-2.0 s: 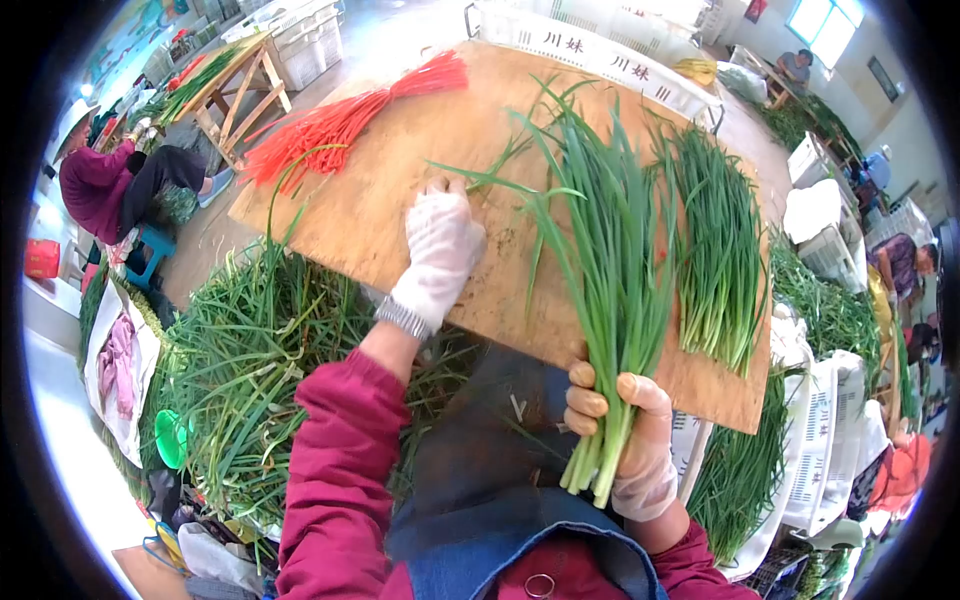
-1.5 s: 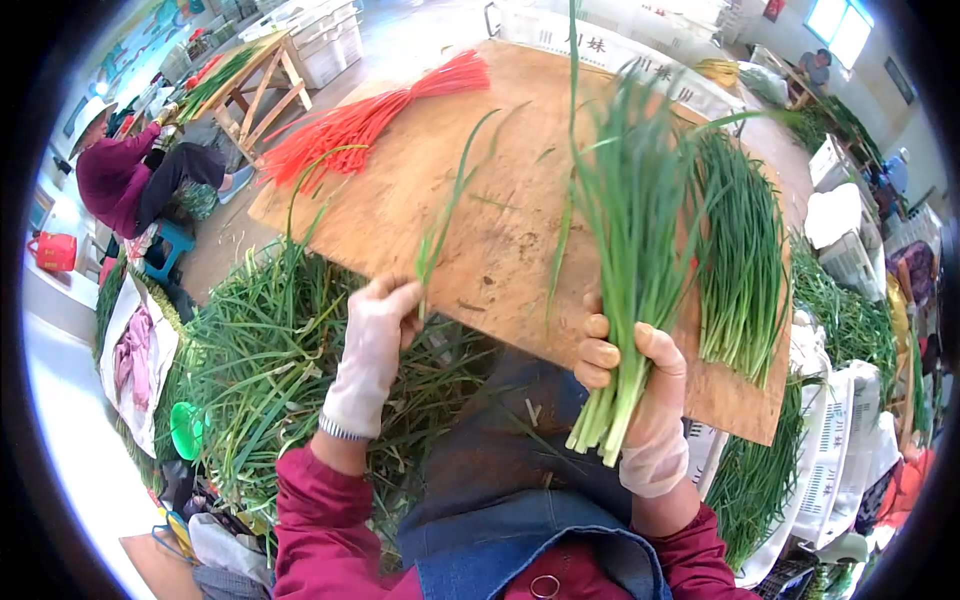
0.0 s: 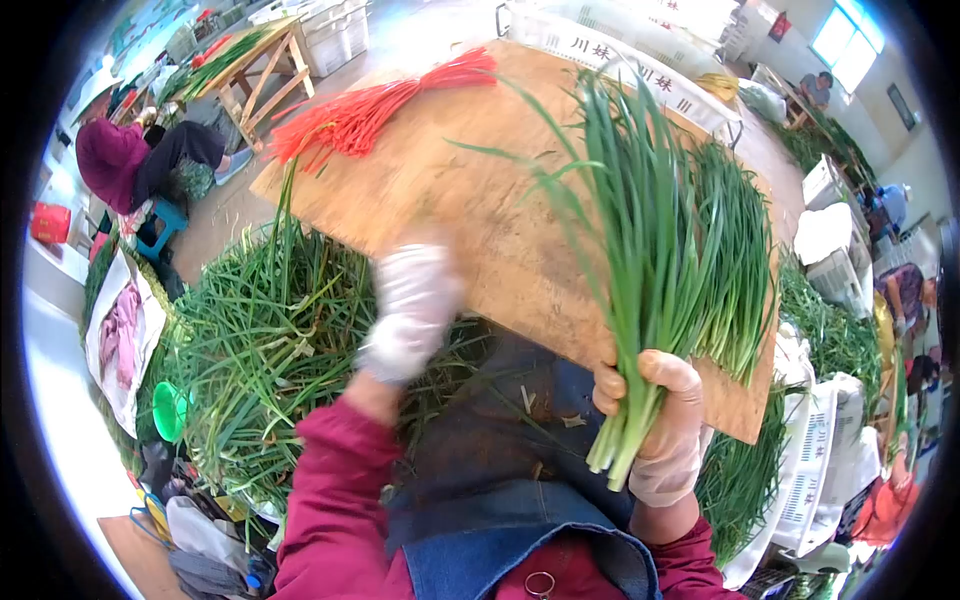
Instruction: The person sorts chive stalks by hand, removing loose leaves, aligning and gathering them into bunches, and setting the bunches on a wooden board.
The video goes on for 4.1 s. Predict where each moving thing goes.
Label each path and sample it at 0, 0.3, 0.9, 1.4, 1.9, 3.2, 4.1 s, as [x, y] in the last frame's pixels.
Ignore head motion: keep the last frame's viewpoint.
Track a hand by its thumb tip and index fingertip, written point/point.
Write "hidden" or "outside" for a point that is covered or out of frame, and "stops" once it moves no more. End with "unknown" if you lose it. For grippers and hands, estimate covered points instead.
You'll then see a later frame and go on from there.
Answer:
bunch of green chives: [645, 277] [515, 319] [563, 256] [518, 313] [546, 314] [773, 222] [751, 255]
left hand: [454, 258]/[447, 246] [343, 405]/[339, 393] [469, 392]/[474, 326] [520, 366]/[517, 347] [537, 386]/[532, 340] [804, 222]/[779, 232] [754, 225]/[744, 253]
right hand: [651, 356]/[617, 336] [515, 442]/[510, 427] [556, 404]/[511, 357] [465, 437]/[458, 412] [546, 343]/[536, 334] [791, 182]/[780, 203] [749, 235]/[777, 229]

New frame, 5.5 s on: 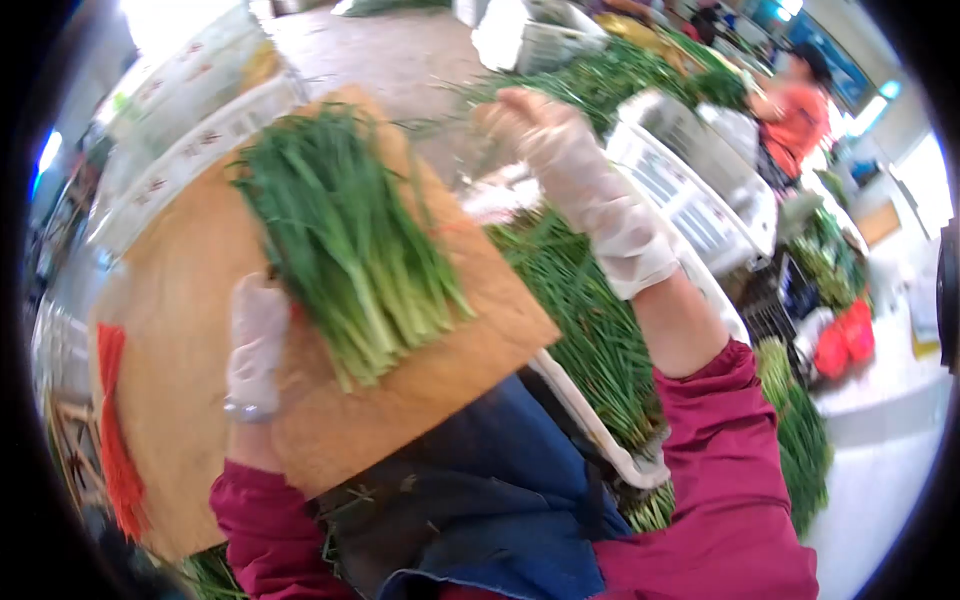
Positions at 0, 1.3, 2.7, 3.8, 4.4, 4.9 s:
thick bunch of untrimmed chives: hidden [573, 378] [566, 367] [602, 324] [633, 322] [144, 441]
left hand: [278, 285]/[281, 286] [463, 429]/[473, 407] [510, 447]/[520, 429] [587, 327]/[599, 333] [630, 337]/[630, 345] [189, 549]/[209, 483]
right hand: [481, 109]/[492, 105] [606, 434]/[627, 421] [613, 424]/[622, 407] [618, 360]/[622, 359] [621, 386]/[617, 384] [659, 348]/[660, 339]

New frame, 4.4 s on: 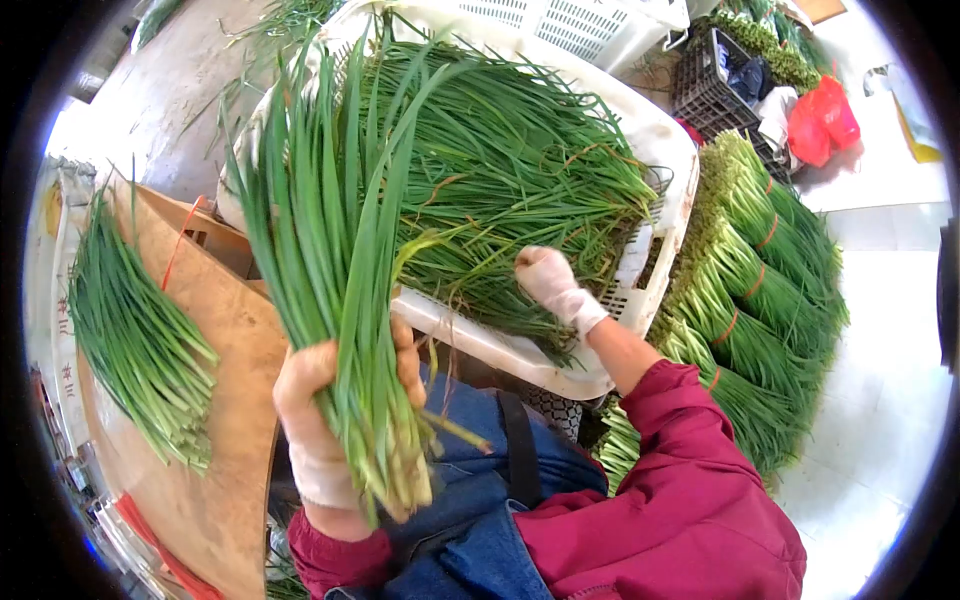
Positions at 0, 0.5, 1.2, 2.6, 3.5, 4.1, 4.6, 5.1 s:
thick bunch of untrimmed chives: [342, 285] hidden outside outside [240, 598] outside outside [202, 551]
right hand: [523, 266]/[518, 264] [515, 227]/[515, 211] unknown

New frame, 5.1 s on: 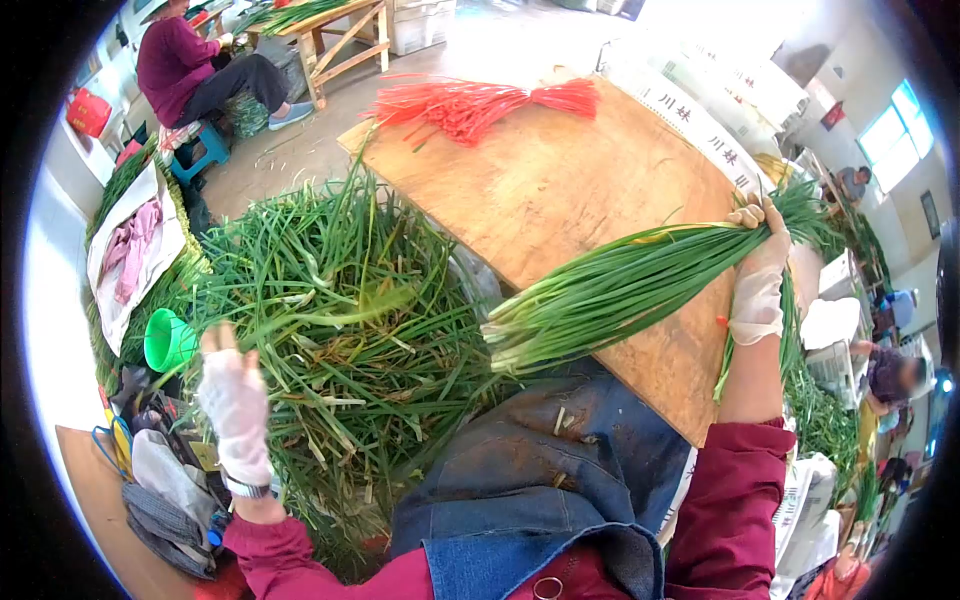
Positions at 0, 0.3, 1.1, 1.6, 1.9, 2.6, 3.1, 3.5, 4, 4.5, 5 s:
thick bunch of untrimmed chives: [638, 282] [643, 282] [606, 299] [606, 274] stops
small bunch of trimmed chives: hidden hidden [319, 270] [390, 268] [411, 301] [496, 279] [705, 304] [669, 378] [666, 342] [674, 345] [671, 369]
left hand: [241, 347]/[226, 321] [529, 339]/[526, 306] [220, 334]/[234, 347] [341, 351]/[348, 359] [397, 396]/[401, 396] [460, 390]/[450, 367] [303, 357]/[323, 357] [577, 409]/[587, 365] [594, 379]/[607, 361] [475, 377]/[503, 360] [261, 326]/[252, 293]
right hand: [767, 197]/[755, 197] [763, 201]/[750, 197] [724, 207]/[716, 209] [705, 150]/[719, 154] [396, 349]/[398, 362] [469, 324]/[454, 312] [747, 280]/[726, 250] [655, 373]/[634, 370] [641, 340]/[628, 345] [660, 347]/[656, 335] [675, 387]/[647, 353]

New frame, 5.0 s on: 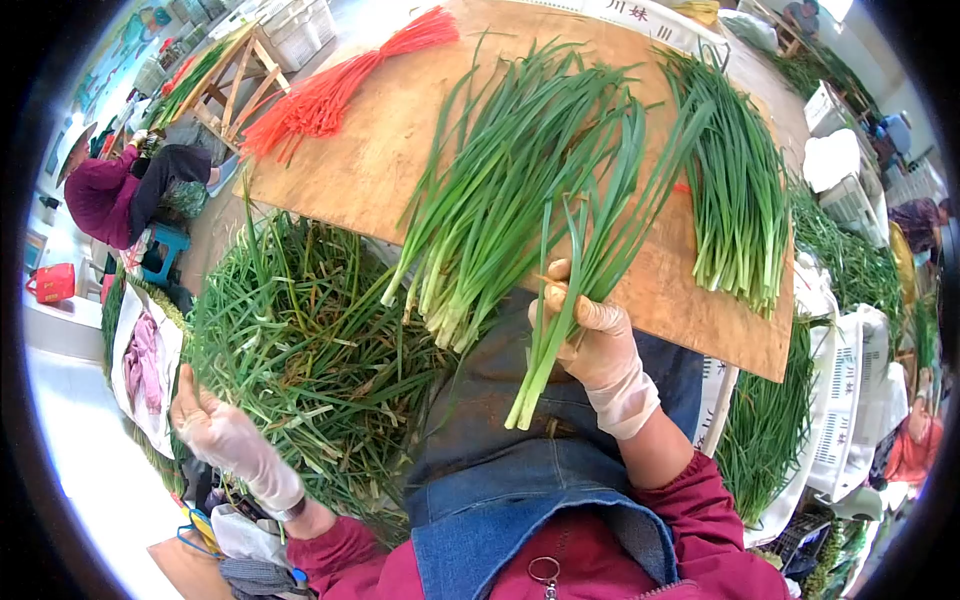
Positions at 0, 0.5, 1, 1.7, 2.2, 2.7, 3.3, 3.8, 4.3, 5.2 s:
small bunch of trimmed chives: [582, 277] [577, 289] [599, 285] [581, 280] [599, 291] [624, 283] [592, 262] [577, 267] [599, 271] [607, 272]
left hand: [200, 386]/[184, 365] [531, 327]/[528, 287] [440, 236]/[439, 235] [507, 380]/[510, 372] [379, 375]/[387, 395] [558, 405]/[566, 368] [471, 327]/[461, 313] [505, 332]/[508, 330] [487, 316]/[495, 317] [473, 347]/[472, 337]
right hand: [589, 302]/[547, 267] [577, 322]/[543, 297] [605, 315]/[562, 304] [553, 307]/[551, 304] [582, 303]/[579, 301] [594, 311]/[574, 305] [560, 273]/[552, 285] [530, 309]/[535, 306] [555, 317]/[559, 303] [594, 303]/[569, 283]

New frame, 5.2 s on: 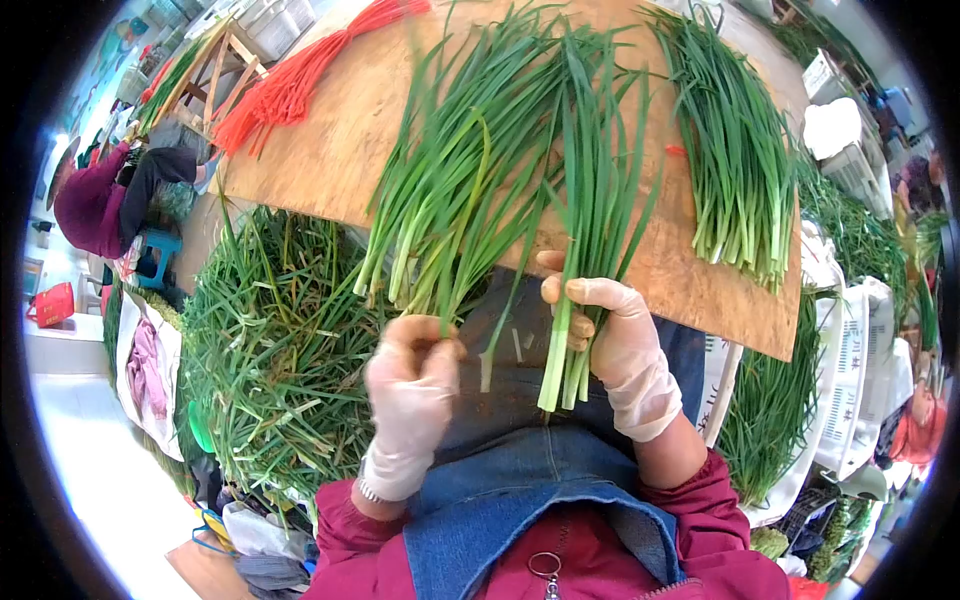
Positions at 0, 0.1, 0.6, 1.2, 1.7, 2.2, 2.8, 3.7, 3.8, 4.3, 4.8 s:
small bunch of trimmed chives: [593, 247] [597, 248] [605, 244] [592, 256] [614, 249] [576, 246] [569, 244] [593, 236] stops
left hand: [447, 338]/[445, 327] [485, 338]/[474, 316] [271, 389]/[274, 377] [531, 377]/[530, 365] [466, 395]/[472, 381] [469, 335]/[458, 327] [497, 335]/[503, 336] [334, 424]/[339, 408] [258, 422]/[256, 410] [525, 347]/[523, 341] [471, 287]/[454, 287]
right hand: [578, 284]/[551, 261] [590, 285]/[554, 266] [603, 285]/[559, 259] [586, 294]/[536, 256] [598, 268]/[572, 269] [525, 287]/[527, 290] [530, 286]/[500, 287] [547, 271]/[524, 269] [554, 270]/[530, 265] [551, 295]/[524, 296] [561, 298]/[537, 302]

